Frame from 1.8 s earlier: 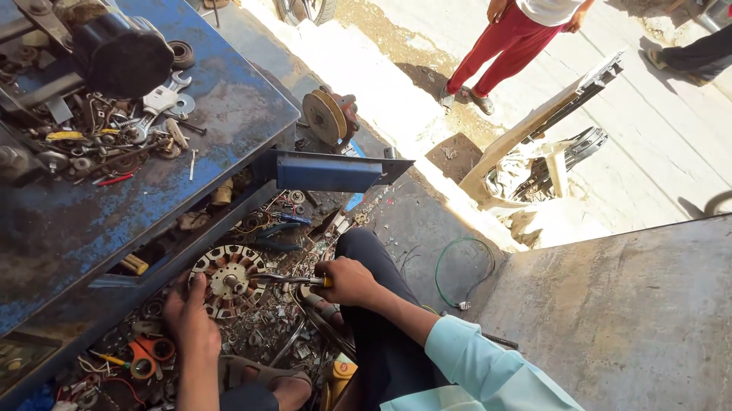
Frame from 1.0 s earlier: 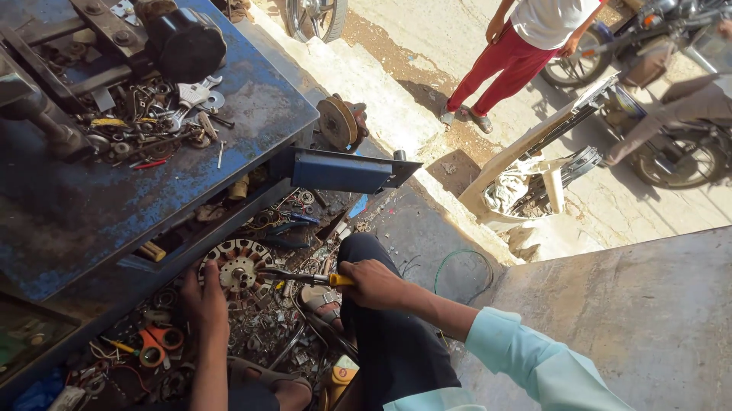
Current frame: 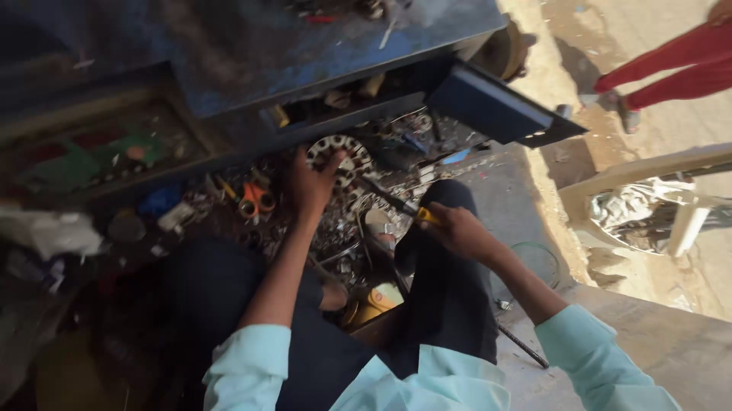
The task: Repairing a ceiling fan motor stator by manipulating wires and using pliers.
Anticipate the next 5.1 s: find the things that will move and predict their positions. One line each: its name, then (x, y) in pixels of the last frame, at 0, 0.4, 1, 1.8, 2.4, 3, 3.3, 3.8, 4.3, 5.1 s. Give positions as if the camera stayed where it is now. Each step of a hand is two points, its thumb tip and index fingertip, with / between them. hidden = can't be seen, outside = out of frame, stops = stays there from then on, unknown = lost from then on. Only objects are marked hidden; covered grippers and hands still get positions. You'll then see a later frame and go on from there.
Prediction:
yellow-handled locking pliers: (406, 208) (405, 203) (391, 216) (399, 202) (398, 203) (409, 202) (399, 203) stops
left hand: (342, 158)/(309, 147) (339, 158)/(313, 148) (340, 161)/(308, 153) (339, 160)/(301, 153) (341, 164)/(306, 152) (342, 162)/(306, 151) (341, 165)/(308, 151) (321, 161)/(308, 146) (340, 153)/(323, 138) (348, 153)/(343, 139)
right hand: (420, 226)/(426, 220) (425, 220)/(431, 210) (407, 238)/(411, 236) (423, 214)/(438, 205) (408, 220)/(422, 210) (412, 225)/(424, 217) (397, 217)/(416, 216) (400, 218)/(418, 216) (398, 218)/(413, 215) (401, 219)/(410, 210)

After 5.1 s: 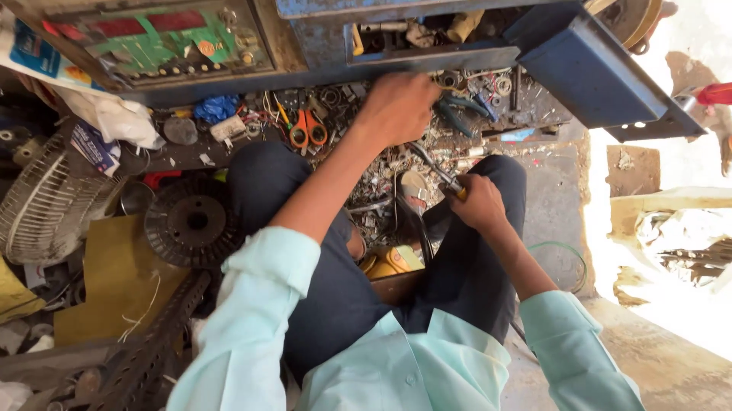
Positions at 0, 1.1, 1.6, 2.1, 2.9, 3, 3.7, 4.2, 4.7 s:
round fan motor stator: (403, 119) hidden hidden (392, 121) (394, 102) (395, 105) (392, 99) (395, 107) (403, 103)
yellow-handled locking pliers: (446, 178) (441, 174) (445, 172) (434, 174) (470, 145) (476, 140) (481, 133) (449, 171) (481, 132)
left hand: (420, 105)/(419, 89) (444, 97)/(438, 91) (447, 97)/(441, 86) (376, 101)/(377, 98) (369, 109)/(369, 89) (371, 108)/(369, 89) (371, 107)/(372, 91) stops
right hand: (444, 192)/(455, 186) (437, 187)/(455, 194) (447, 190)/(459, 186) (434, 191)/(453, 190) (477, 175)/(502, 179) (482, 167)/(513, 169) (479, 152)/(512, 151) (450, 187)/(470, 194) (499, 148)/(504, 144)

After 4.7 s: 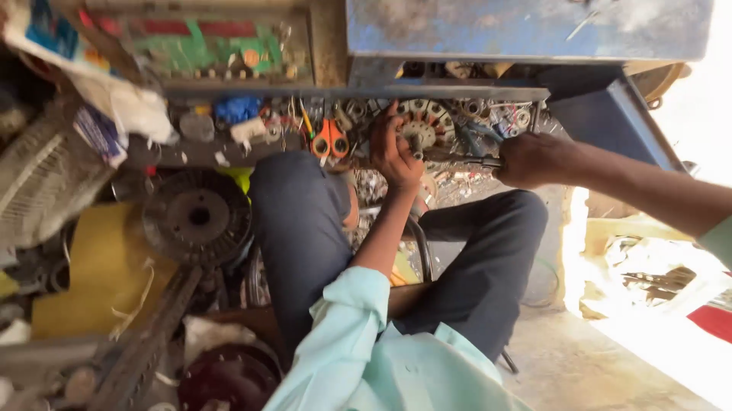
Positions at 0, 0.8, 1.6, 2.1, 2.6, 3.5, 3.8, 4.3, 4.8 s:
round fan motor stator: (423, 130) (431, 137) (429, 140) (431, 138) (431, 140) (433, 143) (431, 140) (434, 139) (436, 135)
yellow-handled locking pliers: (486, 161) (451, 202) (447, 211) (455, 217) (483, 164) (461, 204) (469, 195) (476, 183) (533, 145)
left hand: (395, 133)/(396, 113) (403, 135)/(404, 119) (399, 131)/(399, 121) (397, 137)/(401, 121) (400, 140)/(394, 120) (401, 141)/(401, 126) (399, 139)/(400, 122) (401, 139)/(404, 124) (413, 143)/(411, 130)
right hand: (502, 180)/(507, 175) (448, 220)/(457, 219) (450, 237)/(459, 216) (457, 236)/(464, 212) (495, 188)/(493, 188) (469, 216)/(470, 202) (477, 208)/(474, 194) (489, 194)/(492, 196) (474, 184)/(482, 176)

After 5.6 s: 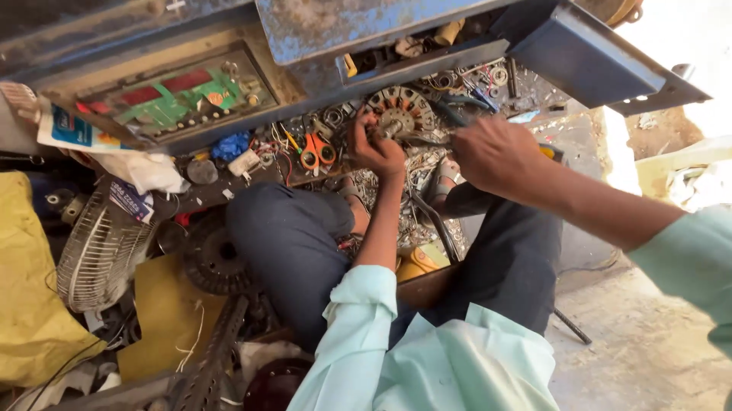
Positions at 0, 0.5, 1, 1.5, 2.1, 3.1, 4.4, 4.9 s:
round fan motor stator: (399, 116) (408, 122) (412, 125) (410, 121) (411, 124) (411, 129) (404, 132) (404, 132)
yellow-handled locking pliers: (455, 145) (486, 163) (514, 179) (454, 187) (462, 181) (473, 180) (458, 172) (483, 173)
left hand: (371, 129)/(370, 115) (381, 129)/(382, 122) (388, 122)/(396, 100) (416, 150)/(418, 127) (418, 132)/(408, 120) (420, 158)/(412, 134) (440, 186)/(439, 191) (463, 179)/(469, 179)
right hand: (466, 151)/(478, 161) (453, 153)/(462, 152) (515, 218)/(518, 209) (455, 230)/(454, 221) (468, 221)/(455, 198) (492, 211)/(471, 197) (467, 187)/(455, 180) (483, 195)/(488, 187)

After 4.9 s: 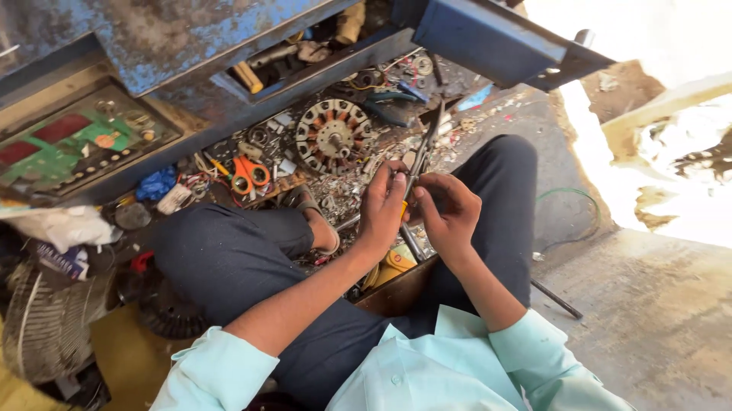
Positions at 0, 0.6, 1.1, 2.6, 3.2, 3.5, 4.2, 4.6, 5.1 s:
round fan motor stator: (333, 137) (333, 137) (333, 137) (318, 135) (321, 143) (311, 138) (315, 138) (318, 136) (315, 131)
yellow-handled locking pliers: (417, 166) (431, 164) (410, 170) (408, 169) (407, 179) (399, 172) (402, 166) (397, 174) (394, 172)
left hand: (400, 176)/(407, 175) (410, 183)/(415, 176) (395, 179)/(406, 176) (328, 129)/(338, 113) (336, 144)/(328, 108) (304, 169)/(286, 116) (312, 155)/(293, 114) (318, 161)/(301, 114) (325, 161)/(309, 114)
right hand: (419, 190)/(423, 180) (427, 187)/(432, 183) (443, 187)/(440, 178) (453, 209)/(428, 183) (446, 213)/(430, 197) (437, 215)/(422, 196) (442, 208)/(420, 184) (432, 218)/(408, 195) (427, 216)/(401, 187)

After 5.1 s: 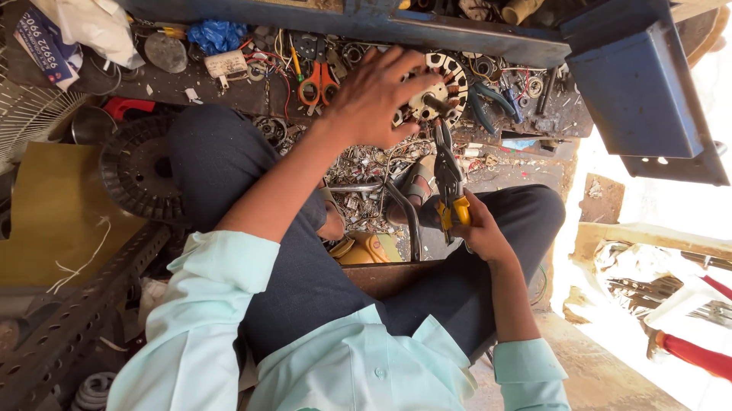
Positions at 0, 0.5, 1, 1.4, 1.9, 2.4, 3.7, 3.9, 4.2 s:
round fan motor stator: (430, 92) (433, 104) (423, 98) (426, 98) (435, 104) (446, 116) (444, 118) (440, 118) (443, 124)
yellow-handled locking pliers: (447, 177) (458, 183) (483, 162) (479, 158) (483, 168) (485, 175) (479, 180) (471, 185) (478, 191)
left hand: (410, 126)/(438, 72) (447, 121)/(459, 109) (436, 101)/(461, 90) (439, 101)/(460, 96) (446, 120)/(467, 109) (453, 132)/(475, 119) (457, 128)/(473, 118) (463, 121)/(473, 114) (458, 118)/(476, 115)
right hand: (449, 234)/(444, 194) (459, 209)/(470, 206) (492, 185)/(508, 183) (488, 181)/(507, 183) (490, 206)/(485, 183) (473, 191)/(492, 198) (470, 194)/(483, 200) (476, 202)/(489, 198) (474, 205)/(503, 200)

